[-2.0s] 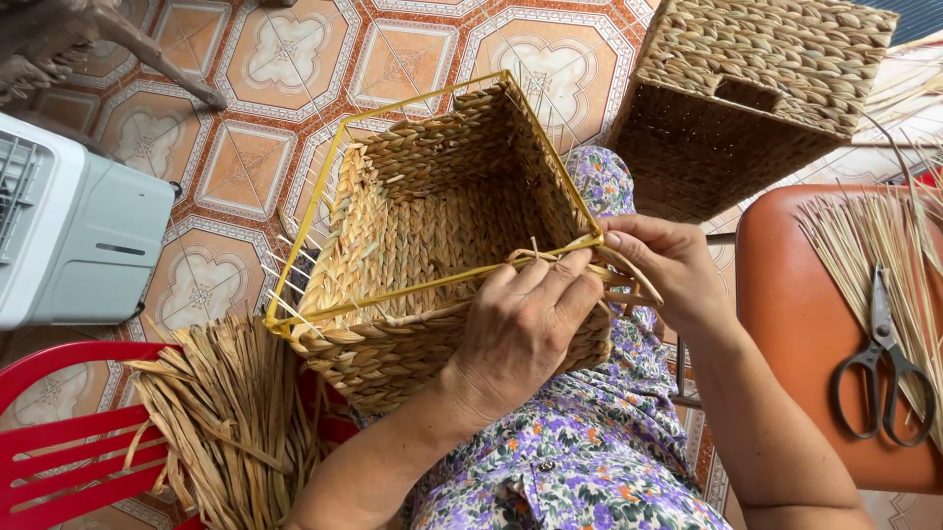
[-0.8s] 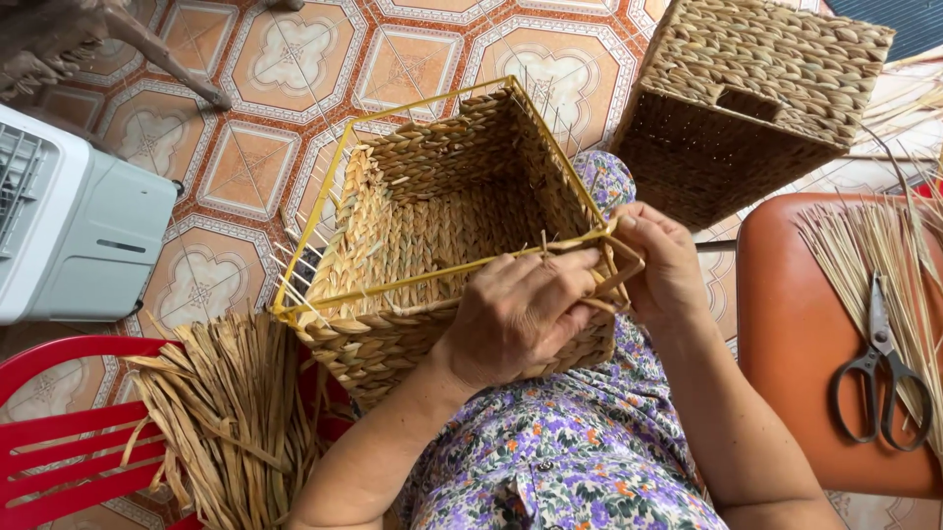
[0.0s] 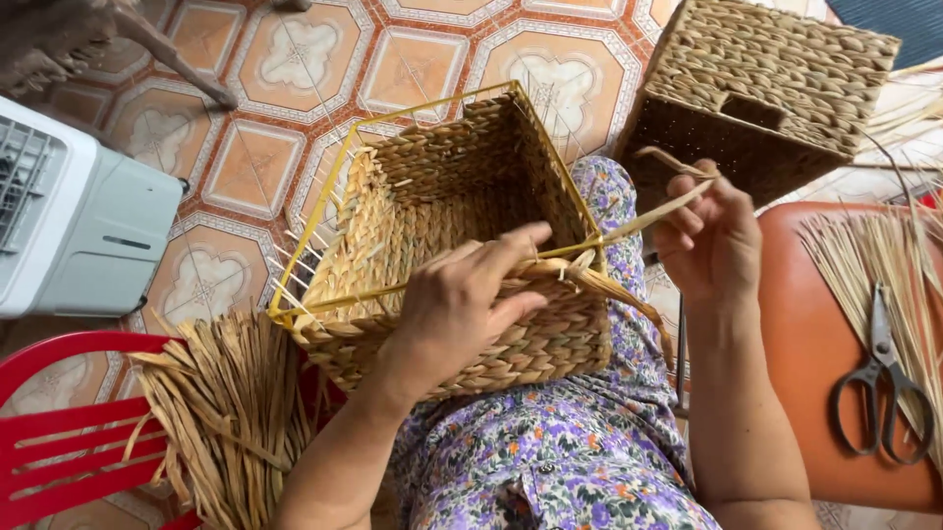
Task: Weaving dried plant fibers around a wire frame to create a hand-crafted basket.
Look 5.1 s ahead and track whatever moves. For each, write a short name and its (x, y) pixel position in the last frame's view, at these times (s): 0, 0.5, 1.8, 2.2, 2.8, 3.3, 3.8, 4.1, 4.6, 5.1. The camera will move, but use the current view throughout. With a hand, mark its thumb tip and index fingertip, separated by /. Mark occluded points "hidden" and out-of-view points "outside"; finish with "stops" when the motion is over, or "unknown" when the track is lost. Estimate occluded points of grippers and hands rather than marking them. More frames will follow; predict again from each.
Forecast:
black-handled scissors: (881, 368) (881, 368) (889, 357) (913, 333) (665, 311) (620, 281) (696, 266) (668, 255) (634, 247) (613, 246)
left hand: (550, 299)/(536, 224) (552, 284)/(543, 259) (589, 477)/(584, 457) unknown
right hand: (730, 180)/(712, 178) (724, 168)/(734, 142) (880, 379)/(914, 383) (902, 357)/(931, 336) (689, 348)/(698, 294) (641, 310)/(644, 264) (708, 326)/(711, 246) (699, 314)/(670, 222) (678, 290)/(633, 214) (654, 286)/(620, 210)

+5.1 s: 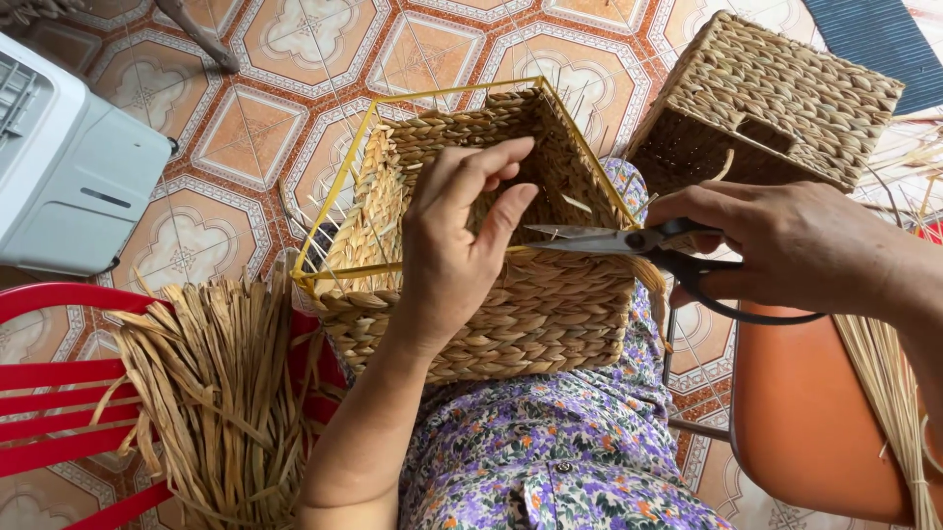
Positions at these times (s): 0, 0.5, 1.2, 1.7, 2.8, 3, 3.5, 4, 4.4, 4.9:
woven basket with yellow wire frame: (471, 238) (471, 238) (474, 232) (475, 231) (470, 237) (471, 233) (467, 248) (485, 286) (512, 234) (481, 226)
black-handled scissors: (656, 246) (705, 220) (587, 345) (589, 325) (890, 377) (890, 377) (890, 377) (890, 377) hidden hidden
thick dried fiber strand: (651, 277) (651, 277) hidden hidden (652, 273) (654, 267) (567, 246) (398, 204) (423, 170) (406, 230)
left hand: (532, 189)/(527, 147) (496, 218)/(498, 193) (568, 260)/(553, 259) (562, 252)/(560, 240) (613, 229)/(630, 199) (613, 232)/(631, 200) (650, 229)/(655, 205) (319, 287)/(267, 287) (310, 209)/(304, 190) (331, 245)/(310, 222)
right hand: (677, 291)/(651, 211) (695, 271)/(699, 207) (621, 325)/(587, 305) (611, 336)/(590, 287) (704, 301)/(701, 265) (660, 287)/(665, 268) (666, 207)/(660, 185) (656, 188)/(676, 144) (728, 195)/(705, 205) (654, 257)/(671, 237)

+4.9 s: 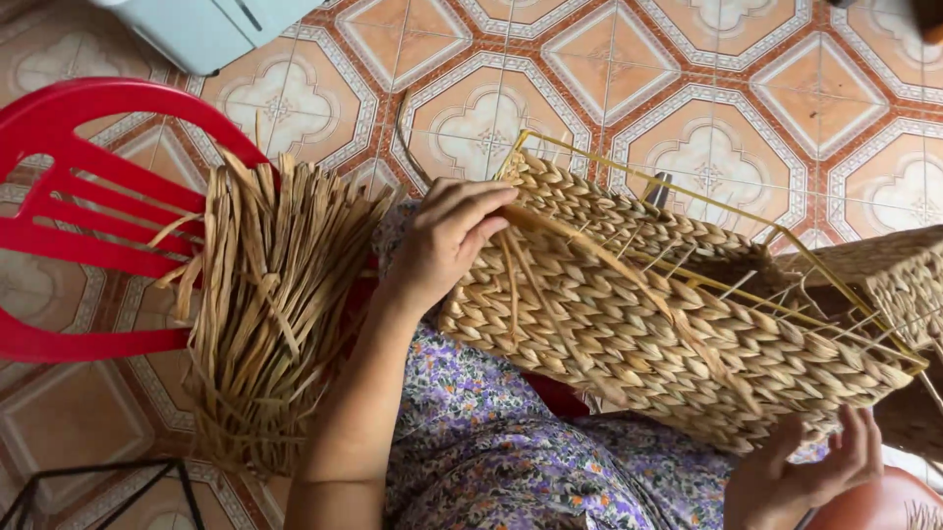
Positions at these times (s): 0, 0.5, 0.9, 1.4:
thick dried fiber strand: (634, 280) (622, 278) (612, 286) (604, 259)
left hand: (510, 224)/(513, 194) (511, 211)/(504, 201) (523, 210)/(523, 199) (533, 211)/(539, 204)
right hand: (792, 423)/(821, 416) (565, 252)/(564, 208) (526, 261)/(527, 237) (616, 291)/(638, 271)

